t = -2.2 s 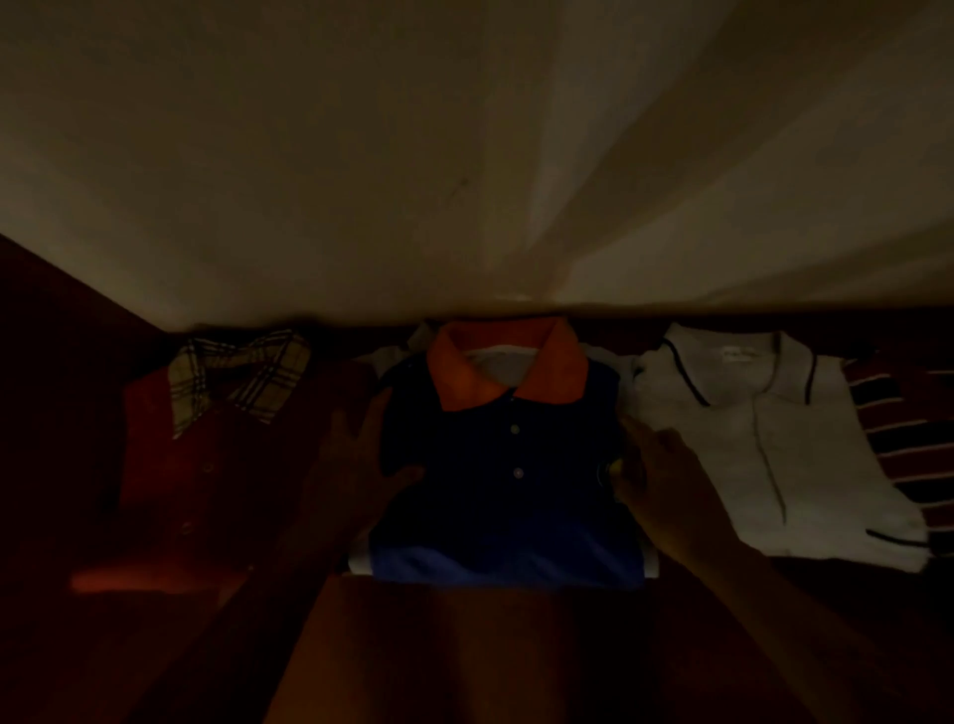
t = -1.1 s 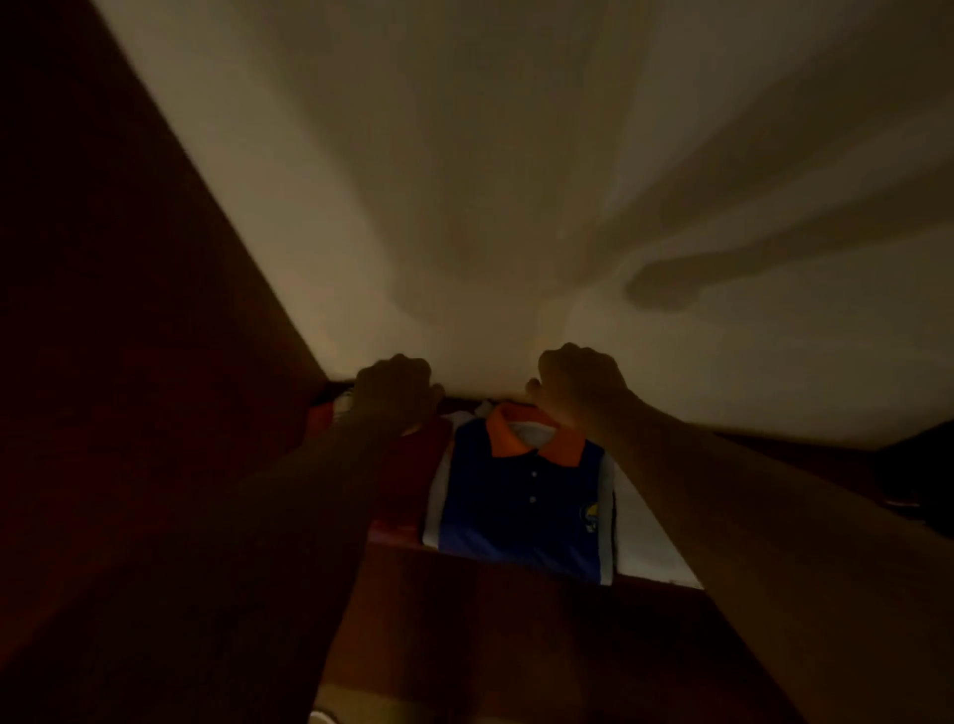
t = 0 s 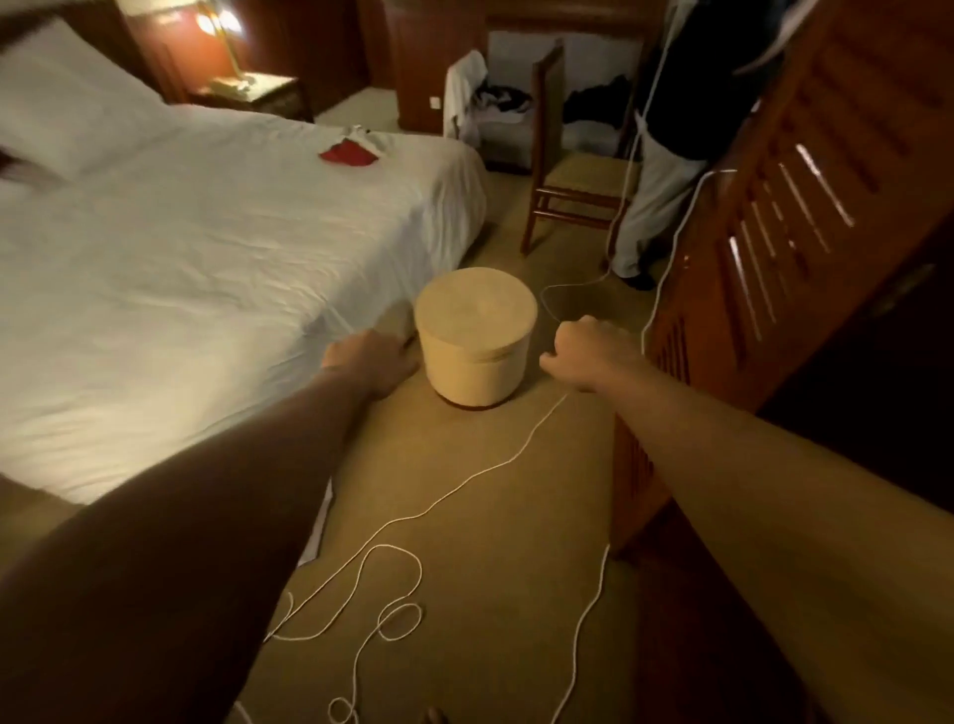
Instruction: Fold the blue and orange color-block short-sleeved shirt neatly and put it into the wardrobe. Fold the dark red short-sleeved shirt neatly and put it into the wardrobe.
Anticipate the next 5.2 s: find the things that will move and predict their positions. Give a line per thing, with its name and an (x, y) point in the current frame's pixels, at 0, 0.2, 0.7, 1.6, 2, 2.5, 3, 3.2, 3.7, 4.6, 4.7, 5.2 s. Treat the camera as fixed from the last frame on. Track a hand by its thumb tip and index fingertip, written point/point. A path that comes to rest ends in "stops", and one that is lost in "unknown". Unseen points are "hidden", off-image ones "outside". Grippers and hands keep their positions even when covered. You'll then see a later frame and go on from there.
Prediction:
dark red short-sleeved shirt: (347, 154) (347, 154) (347, 154) (347, 154) (347, 154) (347, 154) (340, 156) (325, 144) (328, 199) (284, 168) (308, 197) (312, 220)
white striped shirt with gray collar: (365, 140) (365, 140) (365, 140) (365, 140) (365, 140) (365, 140) (354, 145) (340, 136) (346, 162) stops
left hand: (418, 356)/(392, 368) (289, 350)/(264, 371) (240, 238)/(223, 256) (210, 109)/(202, 125) (212, 92)/(210, 104) (328, 138)/(322, 140) (320, 140)/(325, 149) (299, 125)/(305, 131) (318, 191)/(310, 194) (241, 154)/(241, 151) (258, 182)/(259, 179) (286, 213)/(282, 217)
right hand: (539, 352)/(561, 357) (437, 330)/(457, 328) (348, 205)/(367, 206) (289, 84)/(296, 87) (292, 78)/(299, 80) (347, 130)/(348, 130) (340, 148)/(343, 152) (327, 133)/(332, 138) (306, 173)/(303, 179) (286, 121)/(296, 132) (314, 166)/(327, 164) (317, 207)/(307, 197)

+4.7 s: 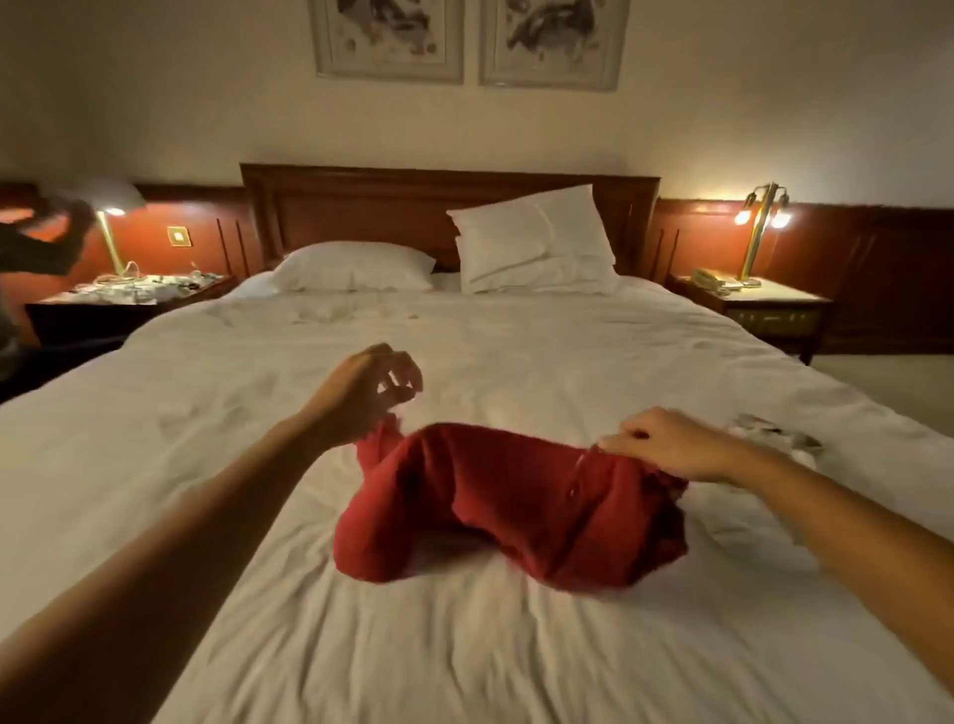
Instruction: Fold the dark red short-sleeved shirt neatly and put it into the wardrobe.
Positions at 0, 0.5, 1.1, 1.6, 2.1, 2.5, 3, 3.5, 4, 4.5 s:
dark red short-sleeved shirt: (514, 500) (502, 545) (585, 536) (576, 558) (578, 545) (559, 512) (554, 415) (447, 313) (481, 137) (435, 309)
left hand: (410, 394)/(416, 389) (446, 488)/(433, 488) (519, 469)/(504, 461) (476, 541)/(495, 476) (530, 462)/(511, 477) (522, 389)/(515, 403) (426, 270)/(401, 300) (220, 66)/(230, 74) outside (325, 340)/(306, 351)
right hand: (596, 442)/(640, 460) (535, 532)/(550, 487) (695, 492)/(745, 527) (536, 536)/(527, 496) (651, 474)/(661, 460) (537, 436)/(546, 449) (586, 318)/(601, 331) (636, 162)/(613, 199) outside (550, 368)/(567, 345)

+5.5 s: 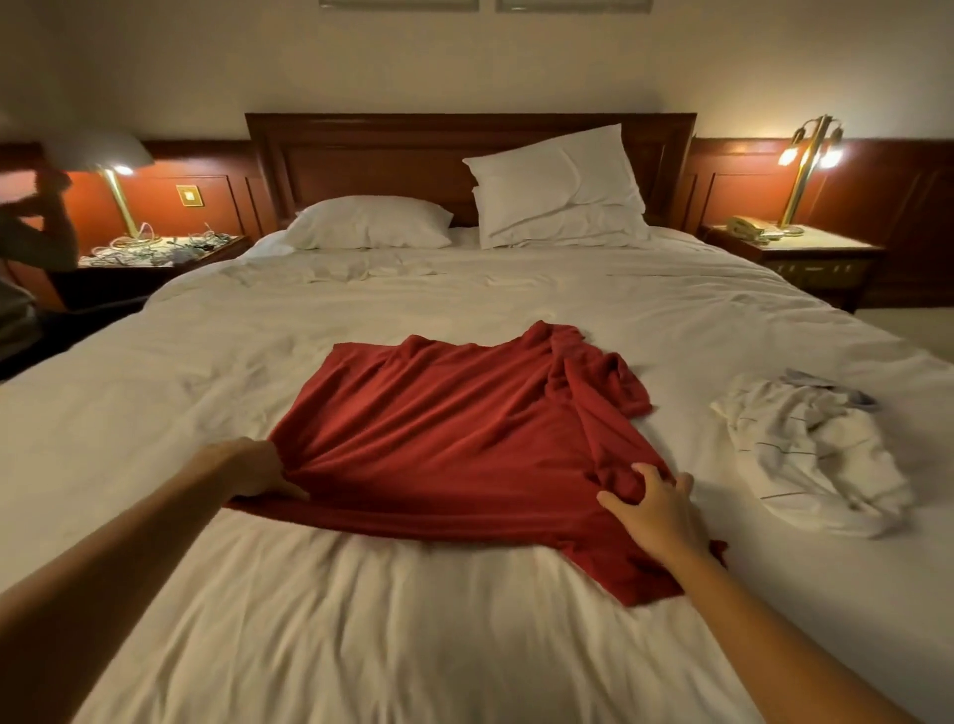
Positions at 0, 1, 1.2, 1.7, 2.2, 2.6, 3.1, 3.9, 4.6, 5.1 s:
dark red short-sleeved shirt: (470, 440) (486, 459) (491, 463) (499, 480) (502, 476) (499, 473) (507, 460) (506, 470) (498, 474) (487, 460)
left hand: (309, 498)/(278, 478) (434, 503)/(410, 469) (456, 473)/(436, 451) (475, 418)/(460, 398) (468, 410)/(457, 393) (466, 411)/(456, 393) (466, 429)/(453, 409) (435, 522)/(432, 484) (309, 516)/(259, 484) (237, 494)/(249, 466)
right hand: (600, 496)/(636, 468) (619, 623)/(617, 611) (604, 574)/(622, 590) (588, 372)/(604, 387) (704, 402)/(714, 393) (646, 391)/(659, 377) (664, 456)/(693, 435) (662, 591)/(691, 537) (577, 648)/(595, 631) (501, 524)/(508, 493)

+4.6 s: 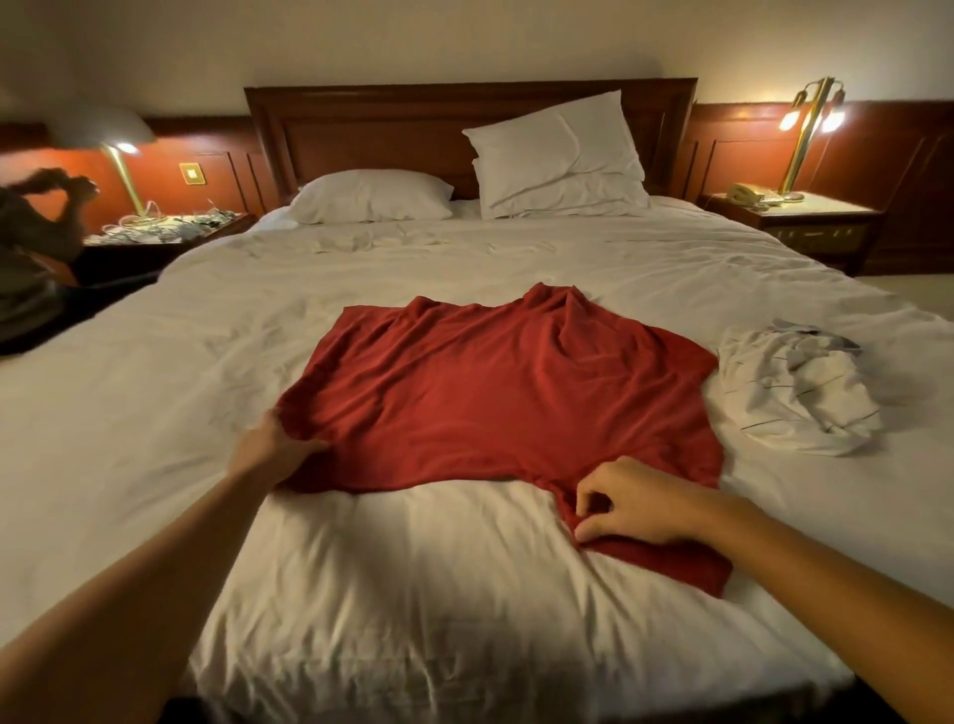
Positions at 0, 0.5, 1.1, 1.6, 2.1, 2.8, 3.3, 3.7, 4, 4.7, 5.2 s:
dark red short-sleeved shirt: (499, 403) (490, 395) (457, 411) (451, 391) (450, 389) (463, 380) (470, 379) (475, 378) (471, 383) (472, 380) (455, 379)
left hand: (330, 446)/(283, 421) (265, 426)/(274, 404) (362, 406)/(348, 381) (371, 325)/(339, 311) (351, 307)/(331, 293) (421, 321)/(408, 306) (419, 322)/(408, 307) (421, 322)/(408, 308) (421, 322)/(407, 308) (421, 321)/(409, 309) (413, 319)/(400, 309)
right hand: (570, 539)/(586, 527) (503, 449)/(510, 426) (475, 407)/(492, 377) (467, 338)/(478, 317) (470, 325)/(480, 312) (518, 285)/(535, 284) (520, 290)/(532, 273) (563, 292)/(582, 291) (506, 296)/(517, 295) (491, 300)/(494, 294) (459, 328)/(475, 319)

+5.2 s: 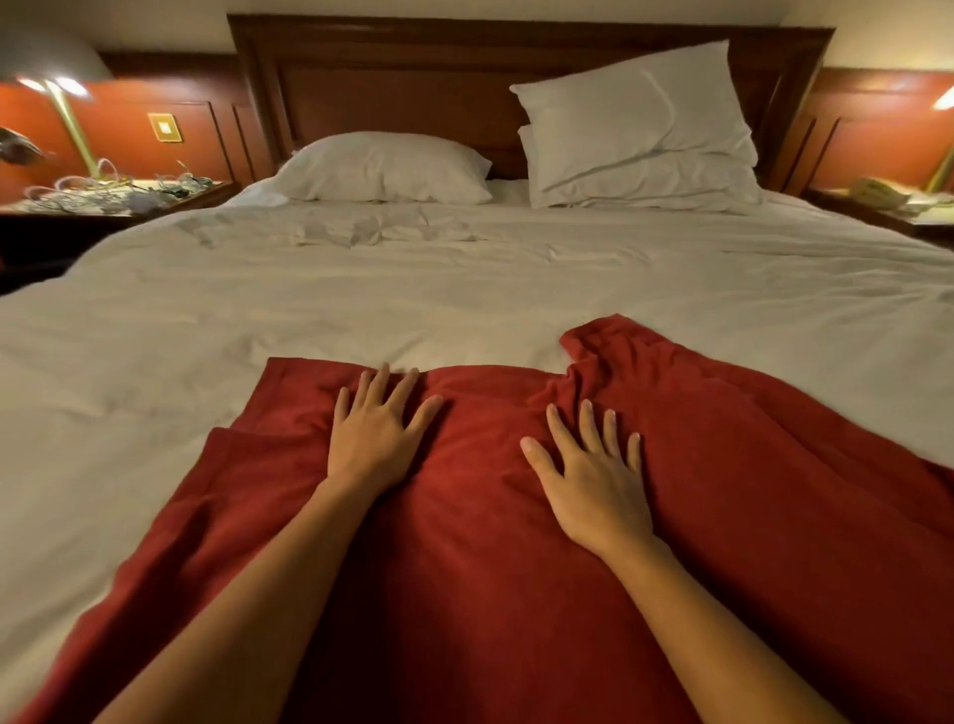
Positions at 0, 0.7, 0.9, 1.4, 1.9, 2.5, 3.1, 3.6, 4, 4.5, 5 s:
dark red short-sleeved shirt: (514, 530) (489, 529) (491, 532) (506, 632) outside outside outside outside (601, 602) (618, 669) outside
left hand: (437, 401)/(414, 369) (287, 365)/(275, 348) (301, 372)/(249, 341) (149, 530)/(104, 467) outside outside outside outside/(32, 699) (168, 667)/(97, 593) outside outside
right hand: (530, 438)/(553, 401) (534, 437)/(552, 406) (533, 439)/(553, 404) (522, 622)/(546, 537) outside outside unknown

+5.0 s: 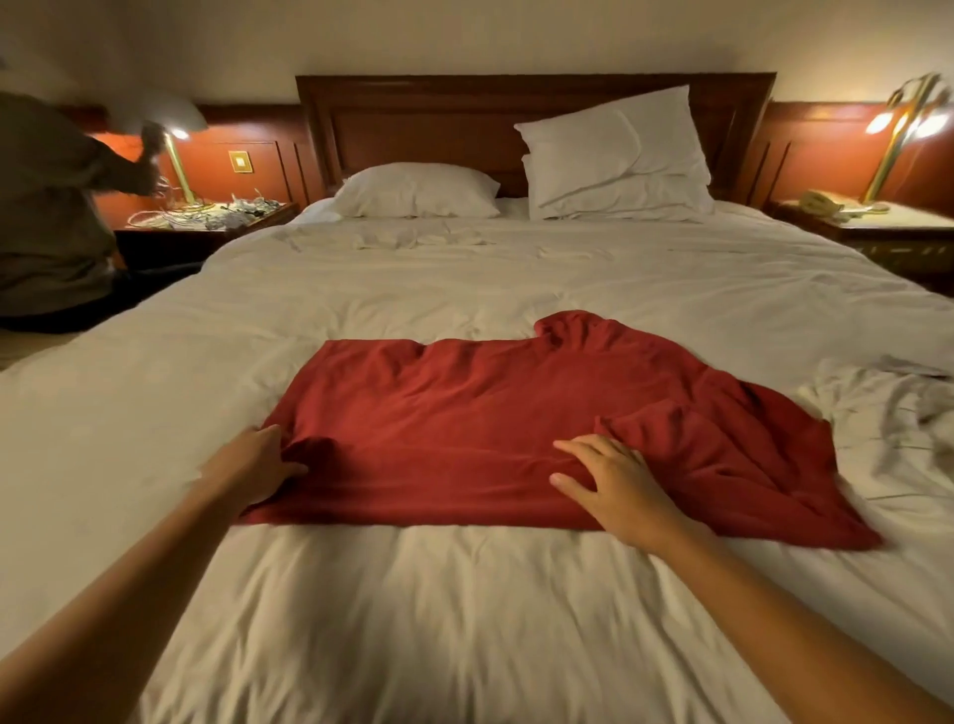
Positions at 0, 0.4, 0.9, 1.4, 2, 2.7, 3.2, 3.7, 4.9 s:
dark red short-sleeved shirt: (544, 433) (523, 427) (520, 426) (530, 430) (526, 431) (516, 431) (517, 429) (535, 435) (528, 429)
left hand: (304, 467)/(277, 451) (299, 432)/(280, 437) (295, 452)/(283, 410) (237, 440)/(243, 453) (293, 423)/(275, 450) (428, 431)/(410, 401) (423, 432)/(403, 403) (465, 427)/(437, 411) (628, 443)/(593, 422)
right hand: (552, 476)/(554, 440) (510, 455)/(537, 458) (514, 446)/(540, 454) (525, 450)/(543, 452) (524, 434)/(546, 448) (639, 419)/(652, 416) (732, 463)/(757, 450) (725, 450)/(739, 436) (722, 464)/(725, 442)

